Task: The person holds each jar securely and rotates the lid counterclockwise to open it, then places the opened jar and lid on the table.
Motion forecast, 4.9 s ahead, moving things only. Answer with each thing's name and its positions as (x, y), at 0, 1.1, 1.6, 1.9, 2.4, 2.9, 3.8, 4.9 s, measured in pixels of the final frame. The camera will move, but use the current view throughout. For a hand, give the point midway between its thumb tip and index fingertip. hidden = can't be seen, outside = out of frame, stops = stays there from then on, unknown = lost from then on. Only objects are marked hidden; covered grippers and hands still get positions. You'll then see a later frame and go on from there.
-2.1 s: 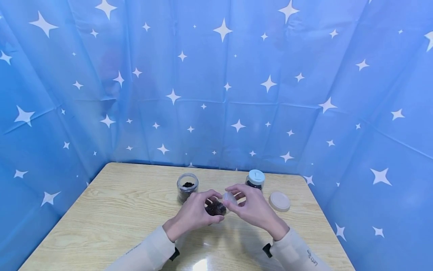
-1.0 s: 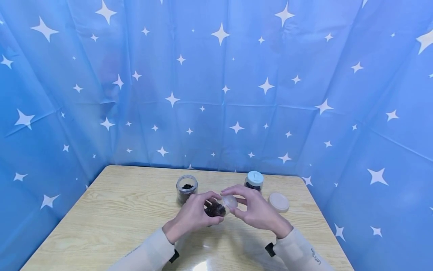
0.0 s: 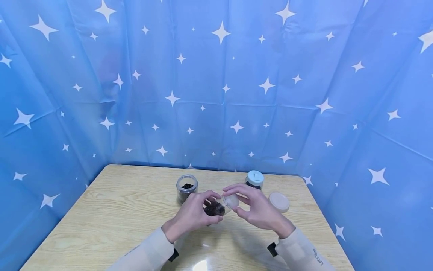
small translucent lid: (231, 201) (239, 193) (246, 193) (248, 193) (251, 197) (252, 199) (255, 205) (254, 206)
right hand: (235, 204) (241, 193) (247, 192) (249, 194) (251, 198) (254, 199) (256, 205) (256, 207)

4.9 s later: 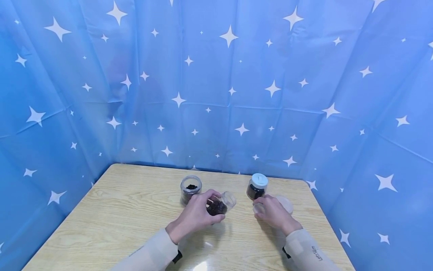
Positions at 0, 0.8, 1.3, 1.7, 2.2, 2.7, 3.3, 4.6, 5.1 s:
narrow clear jar with dark contents: (221, 205) (224, 195) (223, 190) stops
left hand: (228, 208) (229, 198) (228, 193) (226, 190) (227, 188) (232, 184) (247, 184) (259, 185) (260, 184)
right hand: (260, 210) (262, 206) (267, 206) (267, 206) (269, 205) (270, 201) (276, 199) (285, 198) (287, 199)

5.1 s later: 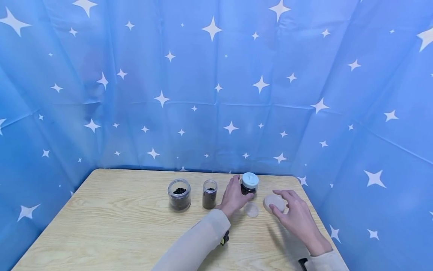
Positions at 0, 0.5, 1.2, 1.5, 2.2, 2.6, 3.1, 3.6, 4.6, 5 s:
round glass jar with dark contents: (248, 190) (248, 192) (245, 194) (244, 193) (242, 200) (238, 205) (224, 210) (208, 210) (198, 215) (198, 215)
light blue lid: (250, 180) (249, 181) (246, 184) (244, 184) (246, 190) (244, 195) (233, 200) (221, 201) (212, 207) (211, 208)
left hand: (251, 184) (253, 185) (252, 189) (251, 188) (252, 196) (249, 202) (237, 208) (223, 208) (214, 212) (214, 213)
right hand: (278, 199) (281, 200) (276, 198) (276, 196) (263, 191) (251, 191) (238, 195) (225, 200) (211, 203) (209, 205)

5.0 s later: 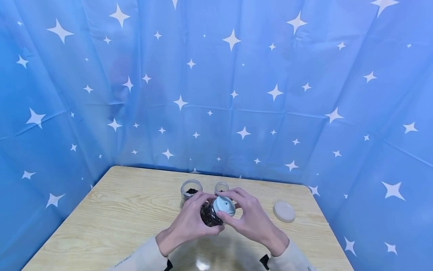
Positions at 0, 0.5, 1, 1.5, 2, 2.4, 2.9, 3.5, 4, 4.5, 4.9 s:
light blue lid: (225, 206) (227, 208) (228, 209) (227, 213) (228, 213) (228, 212) (229, 209) (229, 211) (229, 210) (231, 214) (231, 214)
right hand: (222, 204) (224, 209) (224, 210) (225, 214) (228, 214) (228, 213) (226, 208) (228, 208) (229, 209) (231, 215) (232, 215)

